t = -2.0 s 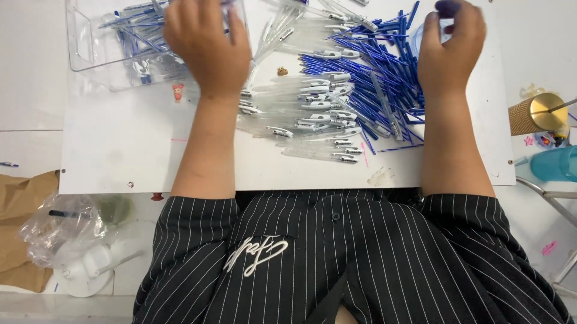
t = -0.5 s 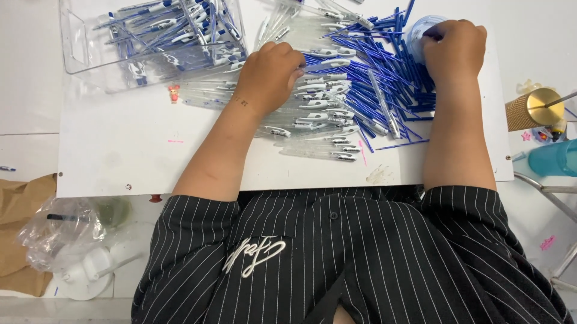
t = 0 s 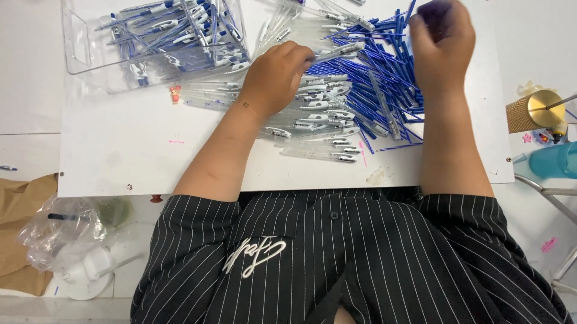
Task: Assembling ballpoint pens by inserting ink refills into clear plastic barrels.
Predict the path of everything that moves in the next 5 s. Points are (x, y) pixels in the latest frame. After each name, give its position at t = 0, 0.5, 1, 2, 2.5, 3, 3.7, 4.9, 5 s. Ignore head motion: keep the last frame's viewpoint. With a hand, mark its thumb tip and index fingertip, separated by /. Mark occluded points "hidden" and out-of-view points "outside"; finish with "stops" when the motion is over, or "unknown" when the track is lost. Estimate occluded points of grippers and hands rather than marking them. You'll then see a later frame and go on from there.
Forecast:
blue ink refill: hidden hidden hidden hidden (377, 51) (414, 22) (415, 21) (343, 45) (332, 51)
right hand: (414, 15)/(420, 9) (379, 41)/(386, 28) (370, 45)/(370, 32) (382, 43)/(385, 37) (384, 46)/(375, 23) (406, 27)/(395, 20) (402, 28)/(392, 22) (393, 39)/(397, 39) (388, 43)/(397, 41)

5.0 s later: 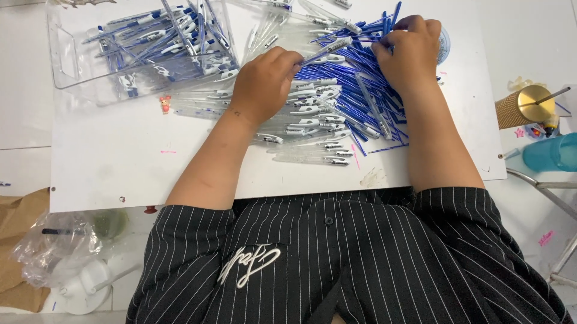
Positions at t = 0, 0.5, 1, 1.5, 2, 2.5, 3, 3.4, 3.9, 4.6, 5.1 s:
clear pen barrel with white clip: (323, 51) (323, 52) (322, 53) (320, 65) (318, 61) (323, 63) (322, 56) (324, 61) (299, 38) (247, 44) (209, 49)
blue ink refill: (320, 53) (317, 55) (317, 56) (314, 66) (313, 62) (316, 64) (315, 58) (317, 62) (293, 40) hidden hidden
blue pen push button: hidden (371, 55) (355, 40) (351, 60) (349, 58) (354, 57) (355, 48) (357, 55) (334, 29) (273, 34) (232, 38)
left hand: (295, 67)/(299, 61) (296, 68)/(300, 62) (295, 68)/(300, 62) (294, 73)/(300, 67) (295, 69)/(298, 65) (300, 73)/(302, 67) (296, 66)/(297, 61) (299, 73)/(300, 67) (274, 50)/(279, 41) (173, 16)/(162, 0) (292, 82)/(290, 81)
right hand: (377, 42)/(385, 40) (370, 57)/(374, 54) (363, 45)/(358, 36) (353, 55)/(345, 37) (353, 59)/(354, 35) (356, 49)/(360, 72) (358, 47)/(361, 40) (359, 46)/(365, 68) (361, 40)/(361, 27) (403, 25)/(400, 13) (372, 62)/(373, 57)

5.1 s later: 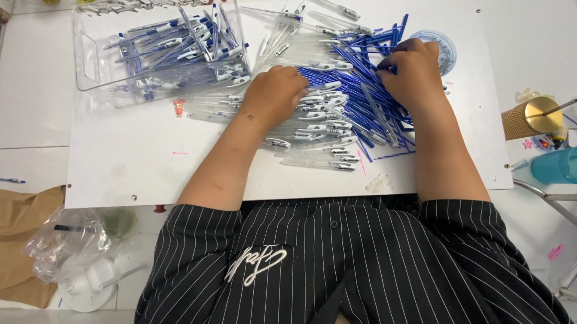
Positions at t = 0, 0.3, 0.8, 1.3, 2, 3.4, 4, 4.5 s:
clear pen barrel with white clip: (312, 88) (309, 91) (316, 68) (305, 48) (317, 61) (318, 83) (318, 65) (317, 62)
blue ink refill: hidden hidden (394, 29) (367, 84) hidden hidden hidden hidden
blue ink refill: hidden hidden hidden hidden hidden hidden (350, 89) (367, 48)
left hand: (302, 89)/(300, 88) (299, 92)/(299, 89) (304, 73)/(306, 70) (293, 59)/(294, 53) (303, 70)/(300, 67) (310, 86)/(312, 78) (304, 74)/(304, 70) (305, 72)/(303, 68)
right hand: (381, 72)/(382, 66) (381, 69)/(381, 65) (375, 57)/(381, 43) (383, 83)/(376, 73) (426, 61)/(429, 55) (348, 81)/(348, 68) (354, 92)/(350, 87) (374, 54)/(372, 43)

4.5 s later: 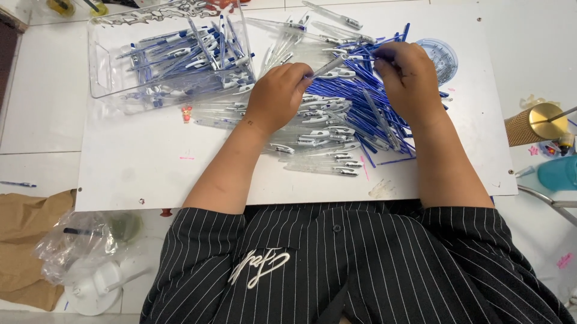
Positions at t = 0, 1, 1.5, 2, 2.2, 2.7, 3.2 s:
clear pen barrel with white clip: (323, 70) (327, 86) (315, 75) (320, 72) (321, 74) (328, 77) (329, 81)
blue ink refill: (371, 57) (338, 82) (312, 77) (316, 75) (317, 77) (322, 79) (324, 81)
blue pen push button: hidden hidden hidden hidden (389, 73) (359, 69) (356, 80)
left hand: (310, 80)/(309, 75) (314, 91)/(316, 82) (310, 80)/(310, 76) (311, 79)/(309, 74) (311, 81)/(311, 76) (310, 83)/(315, 77) (315, 86)/(317, 81)
right hand: (378, 62)/(376, 52) (354, 80)/(354, 66) (371, 70)/(379, 34) (400, 70)/(402, 64) (388, 77)/(390, 72) (374, 70)/(370, 65) (356, 81)/(358, 61)

